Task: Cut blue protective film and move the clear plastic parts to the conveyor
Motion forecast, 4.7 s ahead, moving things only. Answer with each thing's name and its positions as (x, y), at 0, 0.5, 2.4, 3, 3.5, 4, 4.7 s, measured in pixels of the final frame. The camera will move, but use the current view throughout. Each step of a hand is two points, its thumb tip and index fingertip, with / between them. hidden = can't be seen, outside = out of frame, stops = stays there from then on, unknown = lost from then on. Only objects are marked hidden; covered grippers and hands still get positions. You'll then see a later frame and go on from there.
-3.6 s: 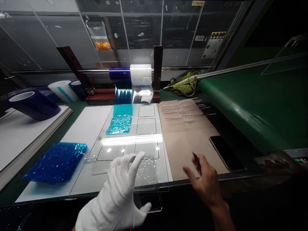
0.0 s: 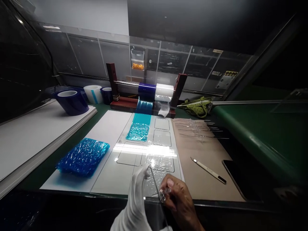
craft knife: (208, 171) (208, 171) (213, 168) (176, 209) (179, 215) (187, 216) (209, 171)
clear plastic panel: (158, 192) (149, 193) (152, 190) (153, 209) (157, 212) (161, 206) (158, 185)
clear plastic sprue: (164, 193) (167, 176) hidden hidden hidden hidden hidden
right hand: (169, 177)/(162, 192) (171, 176)/(165, 186) (204, 160)/(201, 162) outside/(172, 225) outside outside/(180, 224) (159, 200)/(172, 165)

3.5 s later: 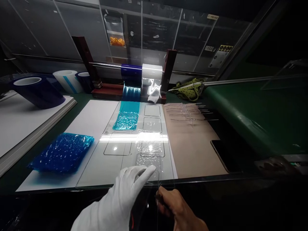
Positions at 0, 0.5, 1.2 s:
craft knife: (163, 201) (171, 201) (197, 154)
clear plastic panel: (146, 196) (152, 190) (147, 170)
left hand: (138, 185)/(152, 165) (153, 210)/(158, 163) (147, 163)/(131, 141)
right hand: outside/(162, 214) outside/(166, 206) (148, 186)/(159, 152)

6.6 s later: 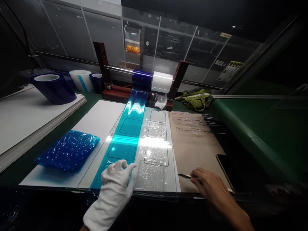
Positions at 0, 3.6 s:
craft knife: (197, 179) (185, 167)
left hand: (134, 174)/(134, 168) (141, 160)/(141, 151)
right hand: (192, 176)/(191, 181) (174, 161)/(175, 166)

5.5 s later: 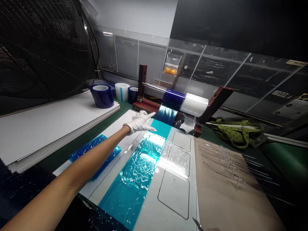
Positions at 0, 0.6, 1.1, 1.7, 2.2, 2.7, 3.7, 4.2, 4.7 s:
craft knife: hidden (149, 188) (165, 197) (159, 155) (166, 156) (187, 213) (169, 215) (159, 216) (160, 203)
clear plastic panel: (120, 207) (120, 207) (120, 207) (120, 207) (120, 207) (120, 207) outside (95, 152) (91, 154)
left hand: (154, 125)/(153, 116) (113, 191)/(114, 187) (111, 191)/(109, 184) (136, 158)/(137, 150) (136, 158)/(137, 148) (135, 202)/(133, 161) (83, 207)/(91, 188) (91, 140)/(91, 139) (112, 161)/(106, 137)

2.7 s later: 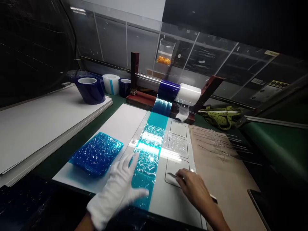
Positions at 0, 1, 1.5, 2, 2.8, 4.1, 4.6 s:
craft knife: (192, 187) (177, 191) (170, 194) (168, 184) (164, 184) (189, 181) (203, 173)
clear plastic panel: (145, 160) (145, 160) (145, 160) (145, 160) (146, 164) (105, 150) (105, 150)
clear plastic panel: (137, 191) (118, 220) (97, 150) (96, 153) (96, 153) hidden hidden
left hand: (147, 188)/(139, 153) (102, 202)/(102, 185) (93, 139)/(90, 138) (121, 156)/(109, 134) (133, 172)/(145, 152) unknown

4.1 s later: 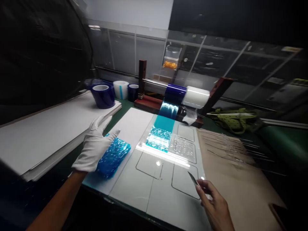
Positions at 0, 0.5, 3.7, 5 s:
craft knife: (198, 187) (214, 179) hidden hidden
right hand: (197, 185)/(196, 183) (208, 168)/(203, 167) unknown

